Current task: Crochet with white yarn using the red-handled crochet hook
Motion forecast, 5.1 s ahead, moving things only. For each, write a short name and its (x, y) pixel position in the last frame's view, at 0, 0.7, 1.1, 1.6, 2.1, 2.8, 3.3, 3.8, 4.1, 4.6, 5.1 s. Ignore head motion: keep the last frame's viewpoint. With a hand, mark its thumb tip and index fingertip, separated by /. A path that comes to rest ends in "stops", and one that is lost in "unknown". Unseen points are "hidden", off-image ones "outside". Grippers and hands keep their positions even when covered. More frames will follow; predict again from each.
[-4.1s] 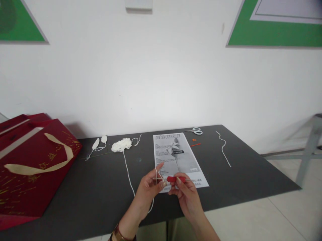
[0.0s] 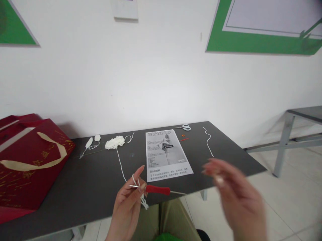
red-handled crochet hook: (157, 190) (172, 190) (170, 187) (170, 186) (169, 191) (168, 188) (167, 188) (167, 188) (167, 189) stops
white yarn crochet piece: (143, 197) (158, 191) (157, 189) (157, 188) (156, 194) (155, 191) (155, 191) (156, 191) (156, 192) stops
left hand: (144, 183)/(142, 168) (160, 183)/(157, 168) (159, 185)/(157, 171) (158, 186)/(153, 169) (158, 190)/(154, 176) (157, 187)/(150, 170) (155, 187)/(148, 170) (157, 190)/(149, 171) (157, 189)/(154, 176) (158, 191)/(154, 178) (159, 190)/(156, 176)

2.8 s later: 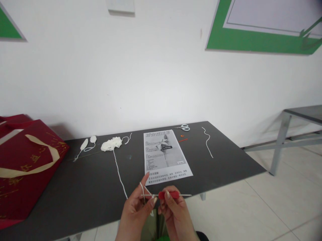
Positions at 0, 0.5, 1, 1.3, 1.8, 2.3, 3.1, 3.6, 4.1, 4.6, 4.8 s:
red-handled crochet hook: (167, 195) (166, 194) (166, 194) (166, 196) (166, 198) (167, 198) (166, 204) (166, 208) (167, 205) (168, 203) (170, 204)
white yarn crochet piece: (153, 198) (153, 198) (155, 197) (155, 200) (156, 202) (155, 201) (156, 210) (153, 216) (147, 213) (156, 215) (160, 216)
left hand: (155, 194)/(148, 174) (154, 193)/(146, 174) (156, 196)/(147, 175) (155, 196)/(152, 181) (156, 198)/(152, 184) (158, 197)/(154, 182) (160, 208)/(163, 184) (151, 208)/(159, 187) (136, 208)/(151, 190) (147, 207)/(158, 178) (150, 196)/(158, 176)
right hand: (166, 192)/(165, 194) (166, 192)/(165, 193) (166, 191)/(164, 192) (166, 193)/(164, 194) (157, 205)/(161, 196) (157, 204)/(159, 194) (160, 208)/(161, 204) (159, 213)/(160, 208) (161, 211)/(162, 206) stops

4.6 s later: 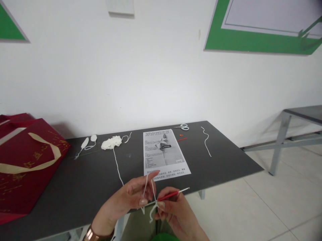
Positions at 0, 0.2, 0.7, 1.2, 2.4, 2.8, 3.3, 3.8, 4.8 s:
red-handled crochet hook: (166, 197) (167, 198) (166, 201) (165, 201) (167, 210) (165, 207) (168, 204) (158, 215) (179, 215)
white yarn crochet piece: (153, 209) (157, 209) (154, 211) (152, 207) (148, 213) (148, 215) (147, 215) (150, 216) (147, 240)
left hand: (144, 201)/(156, 174) (148, 191)/(156, 173) (152, 213)/(155, 170) (156, 205)/(155, 171) (152, 208)/(149, 172) (146, 215)/(148, 173) (145, 219)/(142, 174) (146, 214)/(139, 172) (137, 233)/(158, 185)
right hand: (159, 204)/(160, 199) (160, 205)/(161, 200) (157, 208)/(159, 203) (155, 207)/(157, 202) (160, 208)/(158, 208) (165, 205)/(162, 203) (170, 200)/(167, 200) (162, 232)/(158, 225) (187, 205)/(181, 212)

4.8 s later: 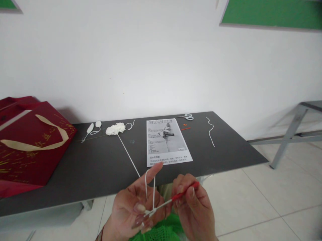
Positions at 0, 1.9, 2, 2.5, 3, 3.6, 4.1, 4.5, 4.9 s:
white yarn crochet piece: (149, 214) (152, 211) (154, 208) (151, 205) (148, 210) (151, 210) (151, 200) (152, 198) (152, 194)
left hand: (140, 206)/(161, 166) (145, 212)/(152, 162) (151, 210)/(141, 161) (147, 203)/(137, 162) (145, 209)/(145, 164) (147, 204)/(149, 163) (149, 202)/(146, 164) (155, 194)/(152, 172) (155, 190)/(145, 163)

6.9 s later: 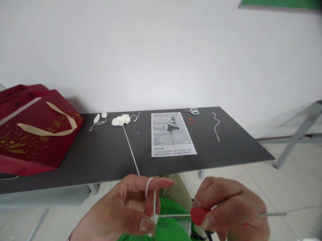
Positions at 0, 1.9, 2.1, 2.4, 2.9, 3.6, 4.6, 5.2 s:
red-handled crochet hook: (211, 216) (204, 206) (187, 194) (180, 187) (177, 178) hidden (204, 206) (204, 226)
white yarn crochet piece: (154, 220) (160, 223) (160, 205) (160, 192) (158, 183) (159, 188) (153, 209) (148, 221)
left hand: (154, 231)/(166, 183) (165, 223)/(164, 179) unknown
right hand: (229, 231)/(206, 232) (212, 207)/(205, 205) (190, 185)/(184, 187) (183, 180)/(177, 182) (180, 174)/(177, 174) unknown

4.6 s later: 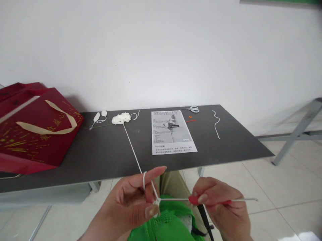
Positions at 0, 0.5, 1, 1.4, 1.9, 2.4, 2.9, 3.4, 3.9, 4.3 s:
red-handled crochet hook: (206, 200) (207, 219) (208, 232) (191, 187) (177, 182) (170, 188) (172, 183) (172, 180) (176, 179) (188, 194)
white yarn crochet piece: (156, 204) (152, 216) (151, 223) (157, 212) (163, 193) (158, 198) (159, 196) (158, 190) stops
left hand: (162, 204)/(160, 169) (158, 218)/(161, 179) (156, 227)/(160, 183) (163, 211)/(164, 185) (166, 197)/(165, 174) (160, 196)/(164, 182) (168, 199)/(172, 174) (155, 196)/(162, 167) (153, 195)/(156, 163) (156, 191)/(154, 164)
right hand: (209, 204)/(203, 202) (215, 228)/(203, 227) outside (195, 180)/(192, 183) (179, 173)/(176, 179) (172, 173)/(172, 184) (176, 171)/(174, 180) (178, 173)/(173, 175) (180, 174)/(176, 173) (182, 194)/(179, 187)

